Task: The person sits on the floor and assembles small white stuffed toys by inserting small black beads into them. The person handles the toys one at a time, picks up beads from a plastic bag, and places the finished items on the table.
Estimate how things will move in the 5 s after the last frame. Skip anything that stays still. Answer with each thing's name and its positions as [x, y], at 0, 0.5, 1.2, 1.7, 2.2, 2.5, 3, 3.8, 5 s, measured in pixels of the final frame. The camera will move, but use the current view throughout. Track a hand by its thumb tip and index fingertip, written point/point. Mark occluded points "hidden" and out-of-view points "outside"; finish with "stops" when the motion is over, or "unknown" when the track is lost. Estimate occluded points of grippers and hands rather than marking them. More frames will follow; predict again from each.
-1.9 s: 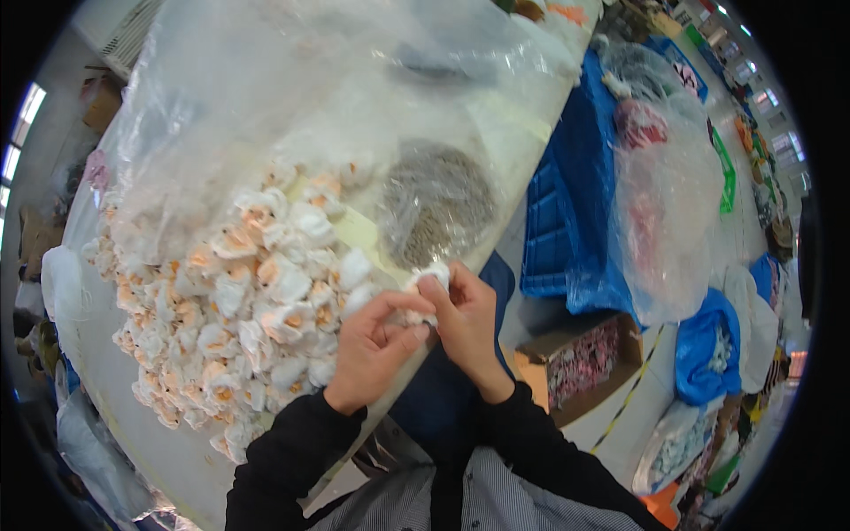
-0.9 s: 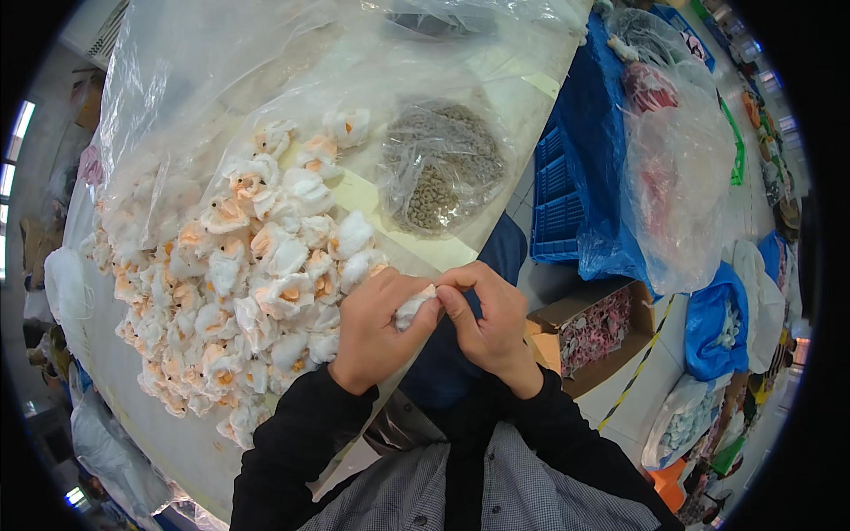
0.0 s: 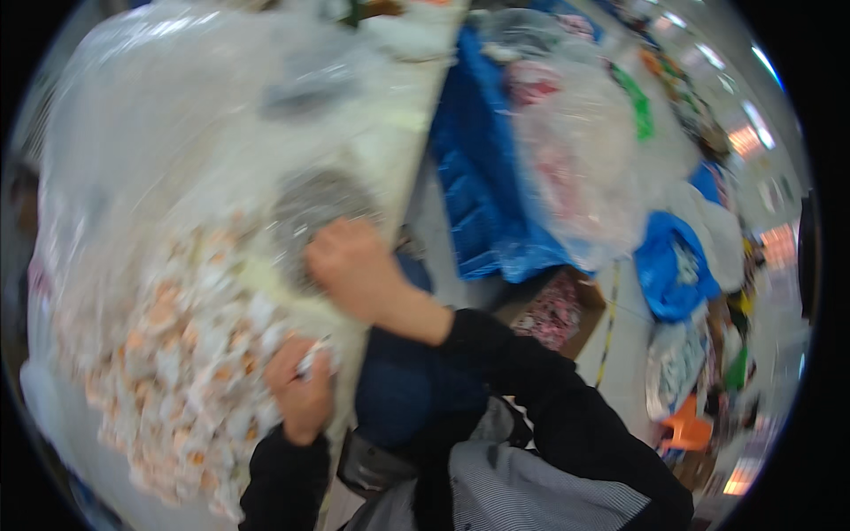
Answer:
small white and peach plush toy: [316, 357] [297, 349] [303, 342] [303, 347] [317, 352] [322, 356] [328, 358] [331, 356] hidden
left hand: [322, 351]/[320, 353] [300, 339]/[302, 338] [305, 331]/[302, 338] [308, 332]/[306, 337] [322, 339]/[319, 338] [332, 345]/[318, 349] [340, 353]/[328, 356] [346, 358]/[334, 354] [345, 351]/[330, 341]
right hand: [320, 272]/[326, 265] [307, 341]/[315, 335] [317, 343]/[327, 332] [319, 345]/[331, 337] [331, 345]/[343, 339] [335, 348]/[349, 342] [338, 353]/[350, 345] [328, 348]/[342, 339] [313, 324]/[326, 311]

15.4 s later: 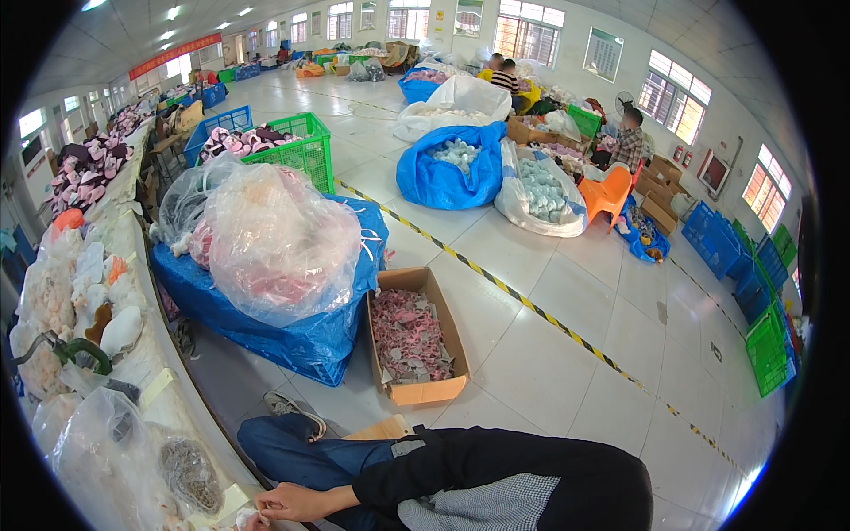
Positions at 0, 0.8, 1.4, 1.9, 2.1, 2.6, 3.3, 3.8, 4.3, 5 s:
small white and peach plush toy: [248, 518] [250, 519] [246, 511] [249, 512] [249, 513] [251, 514] [254, 513] [220, 511] hidden hidden
small white and peach plush toy: hidden hidden hidden hidden hidden hidden hidden [156, 514] [155, 513] [206, 511]
left hand: [260, 522]/[251, 514] [260, 518]/[262, 519] [261, 518]/[255, 515] [260, 519]/[254, 514] [259, 518]/[254, 514] [260, 520]/[253, 514] [263, 517]/[256, 511] [267, 519]/[266, 514] [279, 515]/[276, 511] [253, 519]/[233, 512]
right hand: [263, 514]/[269, 511] [263, 516]/[270, 512] [263, 516]/[265, 511] [264, 516]/[267, 511] [265, 517]/[268, 511] [267, 519]/[269, 512] [270, 519]/[272, 513] [222, 497]/[228, 492] [172, 503]/[163, 498] [214, 494]/[219, 495]

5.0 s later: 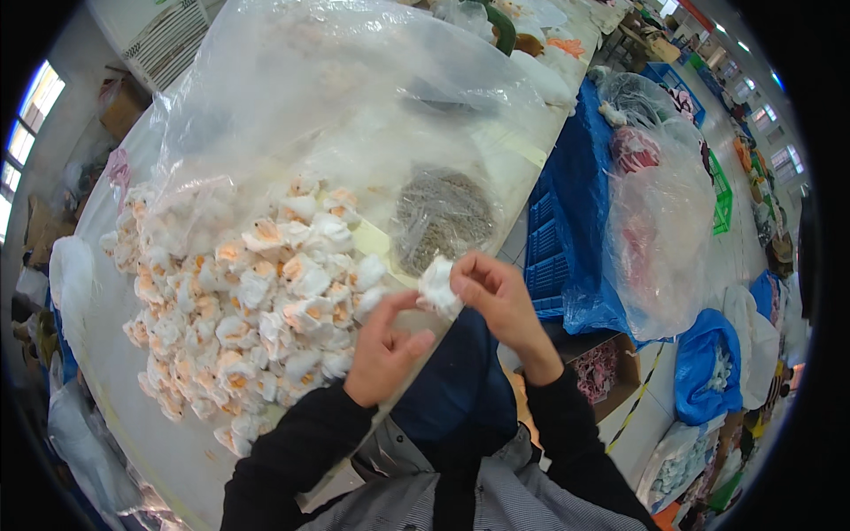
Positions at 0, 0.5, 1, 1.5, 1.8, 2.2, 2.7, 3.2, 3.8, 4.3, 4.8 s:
small white and peach plush toy: [440, 287] [500, 341] [559, 386] [565, 414] [553, 403] [476, 337] [387, 309] [416, 315] [402, 330] stops
left hand: [430, 334]/[422, 297] [486, 353]/[480, 310] [525, 380]/[520, 343] [530, 389]/[534, 357] [518, 394]/[524, 353] [457, 335]/[452, 304] [381, 313]/[379, 301] [423, 333]/[426, 306] [415, 329]/[413, 324] [419, 329]/[413, 327] [419, 333]/[415, 331]
right hand: [455, 280]/[453, 284] [496, 340]/[494, 337] [541, 367]/[533, 358] [556, 377]/[543, 366] [537, 363]/[533, 353] [473, 310]/[469, 310] [394, 310]/[408, 310] [430, 322]/[435, 319] [447, 269]/[449, 260] [435, 249]/[433, 242] [436, 321]/[428, 318]

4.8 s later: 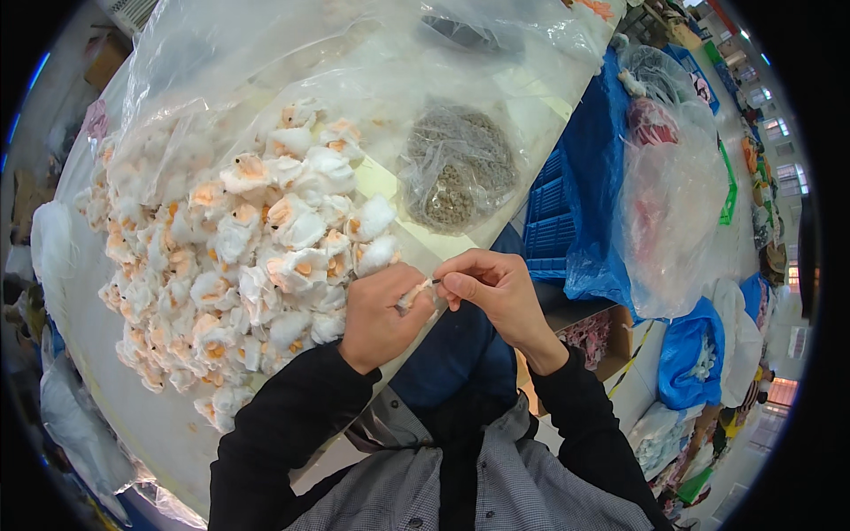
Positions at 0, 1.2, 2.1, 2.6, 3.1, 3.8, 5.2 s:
small white and peach plush toy: [416, 293] [426, 290] [431, 280] [427, 271] [416, 312] [377, 277] [377, 256]
left hand: [425, 293]/[420, 291] [438, 294]/[437, 278] [428, 286]/[420, 250] [421, 285]/[412, 254] [436, 310]/[431, 301] [400, 275]/[387, 263] [391, 267]/[379, 250]
right hand: [447, 280]/[436, 276] [449, 287]/[449, 281] [452, 274]/[458, 273] [443, 288]/[450, 282] [438, 300]/[439, 300] [444, 264]/[442, 269] [424, 264]/[431, 262]

